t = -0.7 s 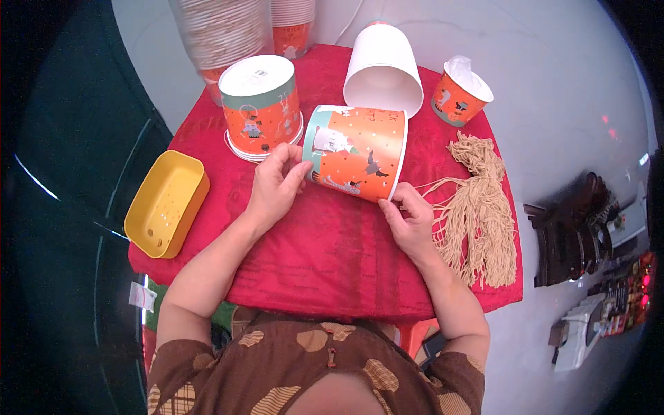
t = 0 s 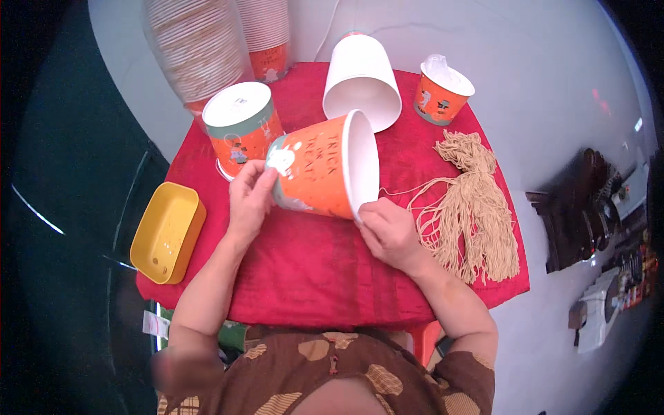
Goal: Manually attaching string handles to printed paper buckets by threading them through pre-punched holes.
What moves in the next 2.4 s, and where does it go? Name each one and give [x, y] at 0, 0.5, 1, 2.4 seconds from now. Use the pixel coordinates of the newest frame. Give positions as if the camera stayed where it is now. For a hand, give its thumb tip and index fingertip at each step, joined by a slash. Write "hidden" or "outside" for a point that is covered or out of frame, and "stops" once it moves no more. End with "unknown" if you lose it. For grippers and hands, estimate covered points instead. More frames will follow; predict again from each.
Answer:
orange Halloween paper bucket: [323, 167] [320, 163] [340, 169] [337, 168]
left hand: [271, 168]/[275, 172] [268, 170]/[269, 173] [294, 191]/[291, 192] [290, 186]/[289, 184]

